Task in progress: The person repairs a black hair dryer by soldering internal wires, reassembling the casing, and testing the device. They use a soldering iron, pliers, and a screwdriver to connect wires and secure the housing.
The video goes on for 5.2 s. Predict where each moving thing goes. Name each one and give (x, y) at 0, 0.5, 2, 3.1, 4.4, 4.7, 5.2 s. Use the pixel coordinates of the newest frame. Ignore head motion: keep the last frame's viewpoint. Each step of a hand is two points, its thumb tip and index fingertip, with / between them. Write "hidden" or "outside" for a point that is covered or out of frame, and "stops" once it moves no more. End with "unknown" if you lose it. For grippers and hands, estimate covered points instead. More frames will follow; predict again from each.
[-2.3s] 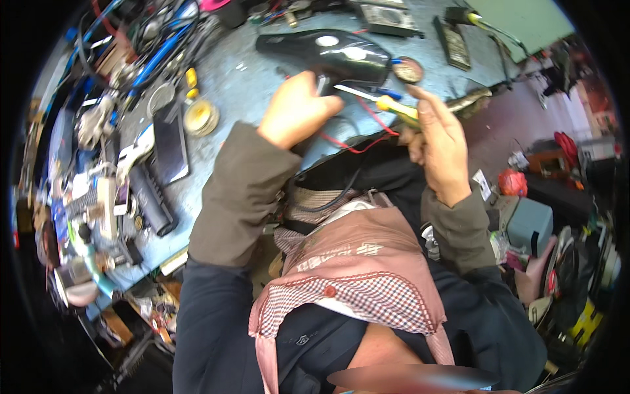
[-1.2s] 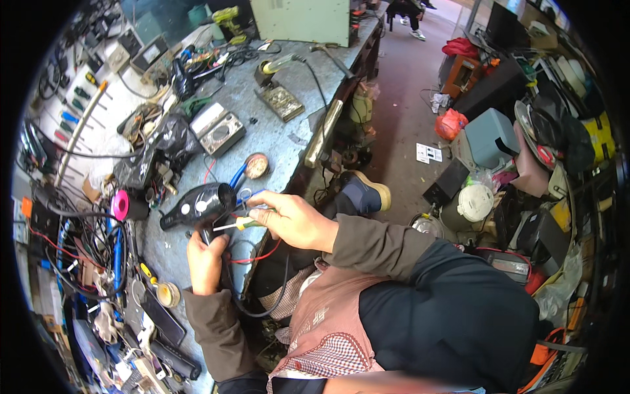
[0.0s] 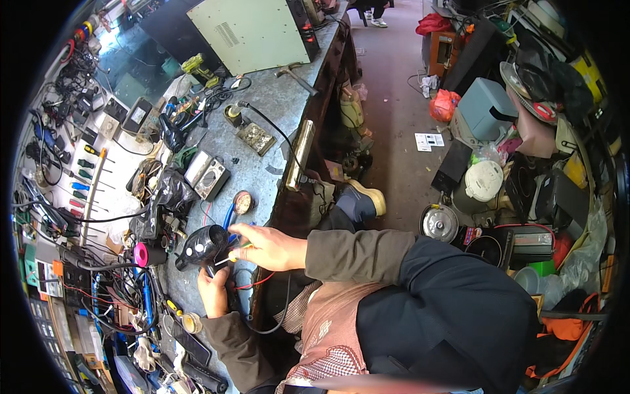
black hair dryer with cord: (204, 246) (205, 246) (207, 242) (203, 245) (159, 265) (153, 272) (211, 202)
yellow and green screwdriver: (234, 257) (233, 254) (235, 251) (234, 251) (235, 169) stops
left hand: (225, 268)/(220, 259) (226, 267)/(220, 256) (233, 264)/(229, 254) (228, 266)/(220, 255) (185, 278)/(173, 264) (181, 291)/(166, 273) (267, 220)/(256, 193)
right hand: (236, 246)/(233, 234) (237, 251)/(236, 239) (239, 241)/(233, 232) (234, 251)/(235, 239) (258, 138)/(252, 134) (257, 267)/(252, 261) (292, 256)/(279, 236)

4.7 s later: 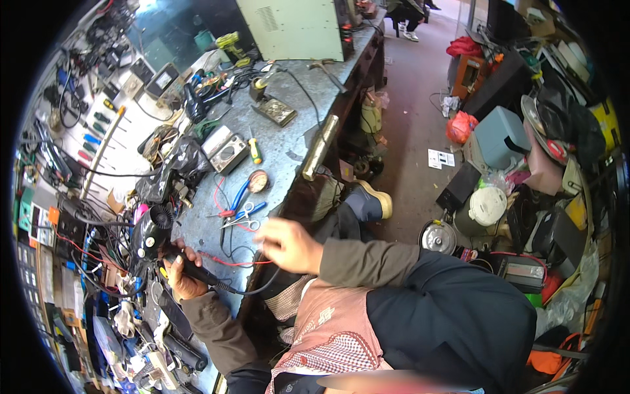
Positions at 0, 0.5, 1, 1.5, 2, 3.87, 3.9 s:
black hair dryer with cord: (154, 234) (236, 170) (312, 152) (383, 141) (379, 151) (451, 141) (460, 136)
left hand: (179, 259)/(167, 238) (289, 197)/(280, 171) (336, 179)/(350, 175) (386, 176)/(376, 177) (383, 186)/(375, 189) (374, 232)/(365, 228) (360, 228)/(351, 225)
right hand: (263, 246)/(258, 239) (303, 239)/(294, 217) (376, 204)/(351, 215) (391, 189)/(375, 192) (390, 203)/(371, 204) (438, 188)/(429, 179) (446, 179)/(437, 171)

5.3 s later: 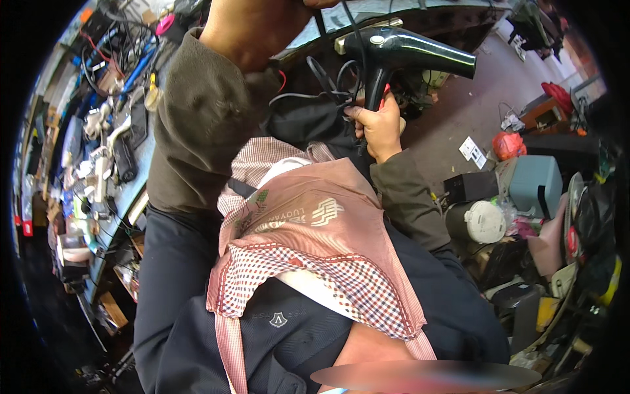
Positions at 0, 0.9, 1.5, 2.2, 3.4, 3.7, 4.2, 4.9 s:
black hair dryer with cord: (399, 53) (390, 61) (414, 69) (419, 22) (239, 30) (249, 7) (255, 12) (313, 74)
left hand: outside (342, 78)/(334, 45) (327, 108)/(331, 110) (270, 101)/(290, 68) (279, 138)/(349, 115) (286, 113)/(346, 89) (276, 85)/(320, 65) (315, 154)/(342, 124)
right hand: (349, 108)/(361, 93) (350, 117)/(355, 104) (369, 103)/(369, 102) (359, 93)/(378, 69) (336, 100)/(313, 96) (334, 90)/(324, 83) (477, 101)/(483, 88) (375, 91)/(362, 83)

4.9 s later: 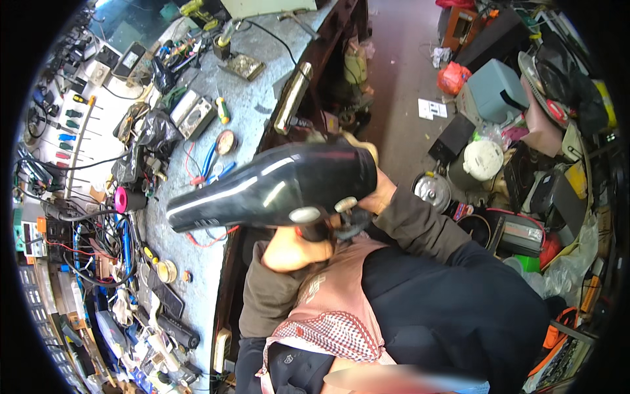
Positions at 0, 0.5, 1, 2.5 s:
black hair dryer with cord: (285, 187) (196, 195) (144, 227) (152, 222)
left hand: (336, 247)/(339, 211) (262, 211)/(251, 205) (190, 233)/(182, 239) (199, 230)/(192, 233)
right hand: (337, 157)/(322, 156) (371, 71)/(383, 65) (328, 76)/(336, 57) (303, 112)/(305, 106)

